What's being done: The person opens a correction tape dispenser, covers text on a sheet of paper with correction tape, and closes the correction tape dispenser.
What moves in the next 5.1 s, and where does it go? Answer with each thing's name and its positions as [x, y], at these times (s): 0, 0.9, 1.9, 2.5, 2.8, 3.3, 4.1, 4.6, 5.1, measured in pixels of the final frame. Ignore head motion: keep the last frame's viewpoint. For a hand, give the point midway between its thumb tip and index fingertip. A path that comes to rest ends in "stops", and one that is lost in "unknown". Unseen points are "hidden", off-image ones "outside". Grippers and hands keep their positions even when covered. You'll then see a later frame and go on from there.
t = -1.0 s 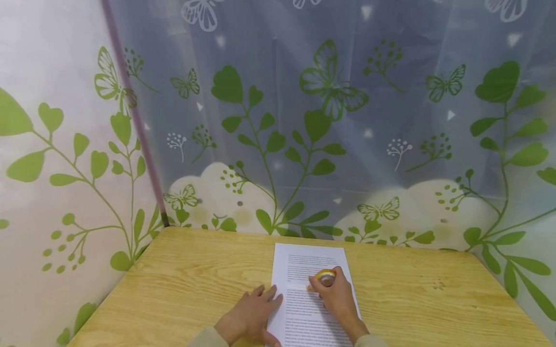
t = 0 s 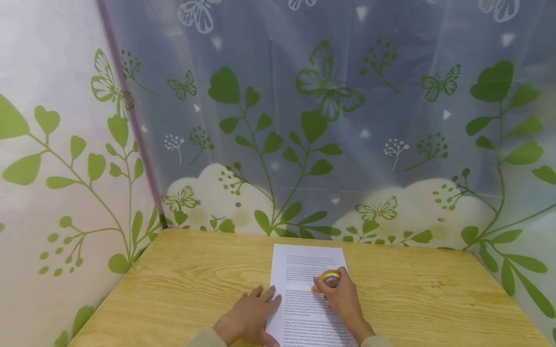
yellow rainbow correction tape dispenser: [330, 279] [336, 280] [345, 280] [349, 281] [351, 281] [354, 281] [358, 282] [360, 282] [366, 281]
right hand: [319, 272] [325, 273] [333, 273] [337, 274] [339, 274] [341, 274] [346, 275] [347, 275] [355, 269]

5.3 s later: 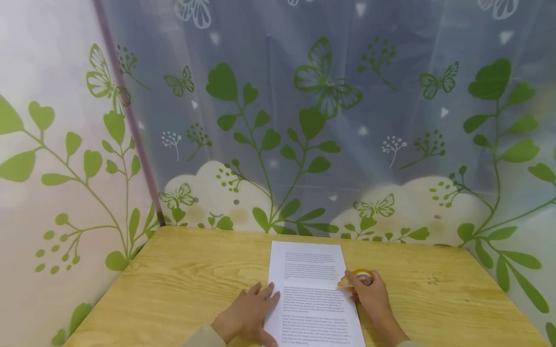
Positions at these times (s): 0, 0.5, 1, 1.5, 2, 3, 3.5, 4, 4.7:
yellow rainbow correction tape dispenser: [360, 278] [309, 274] [304, 276] [302, 277] [303, 276] [314, 277] [318, 277] [325, 278] [331, 278]
right hand: [349, 265] [301, 264] [296, 267] [295, 266] [297, 268] [306, 270] [311, 270] [315, 272] [321, 273]

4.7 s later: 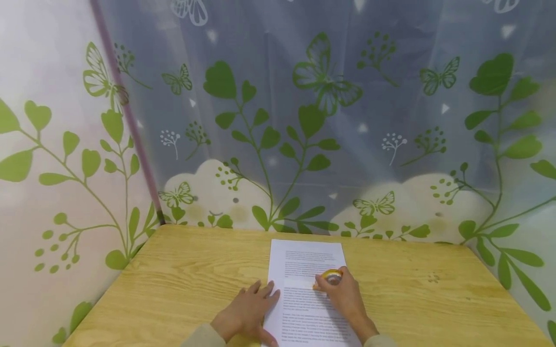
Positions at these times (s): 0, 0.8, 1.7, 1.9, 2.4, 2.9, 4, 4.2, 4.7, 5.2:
yellow rainbow correction tape dispenser: [331, 277] [334, 277] [338, 275] [339, 276] [344, 276] [350, 276] [361, 279] [370, 276] [325, 277] [304, 277]
right hand: [321, 271] [324, 271] [327, 270] [328, 270] [332, 270] [338, 272] [349, 271] [358, 265] [315, 267] [295, 268]

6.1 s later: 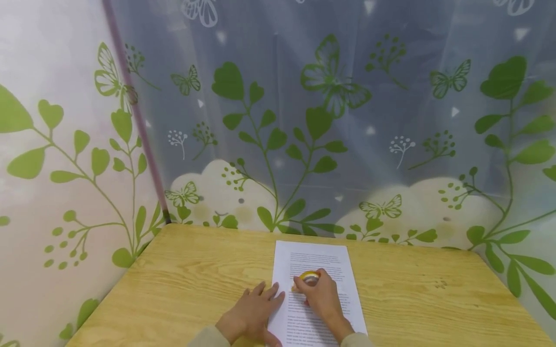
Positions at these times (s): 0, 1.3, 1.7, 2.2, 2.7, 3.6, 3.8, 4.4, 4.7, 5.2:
yellow rainbow correction tape dispenser: [309, 279] [320, 280] [323, 281] [328, 281] [331, 281] [340, 282] [342, 282] [349, 284] [353, 283] [359, 284]
right hand: [301, 271] [311, 272] [313, 273] [317, 274] [320, 275] [329, 276] [331, 276] [338, 276] [341, 277] [349, 275]

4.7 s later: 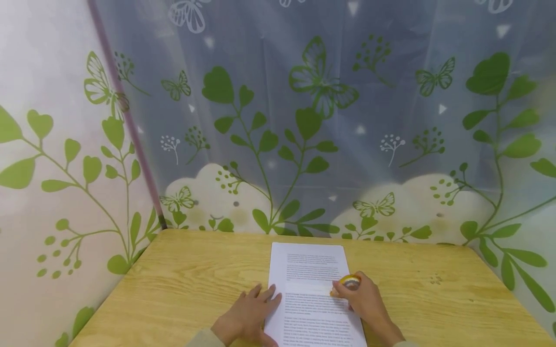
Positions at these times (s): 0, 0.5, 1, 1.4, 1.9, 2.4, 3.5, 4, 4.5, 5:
yellow rainbow correction tape dispenser: [349, 282] [355, 283] [360, 284] [362, 284] [369, 283] [362, 284] [352, 288] [345, 296] stops
right hand: [337, 276] [345, 275] [347, 277] [349, 277] [357, 270] [349, 274] [342, 277] [334, 286] stops

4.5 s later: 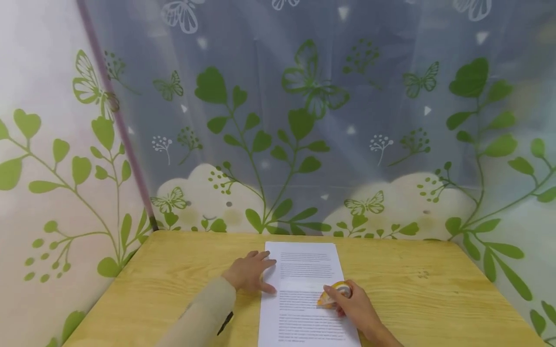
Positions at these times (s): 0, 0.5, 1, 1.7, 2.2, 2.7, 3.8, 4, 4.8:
yellow rainbow correction tape dispenser: [339, 292] [339, 293] [344, 283] [299, 278] [298, 280] [298, 280] [298, 280] [299, 279] [307, 280]
right hand: [328, 281] [328, 282] [335, 270] [290, 267] [291, 269] [290, 269] [290, 274] [291, 274] [299, 274]

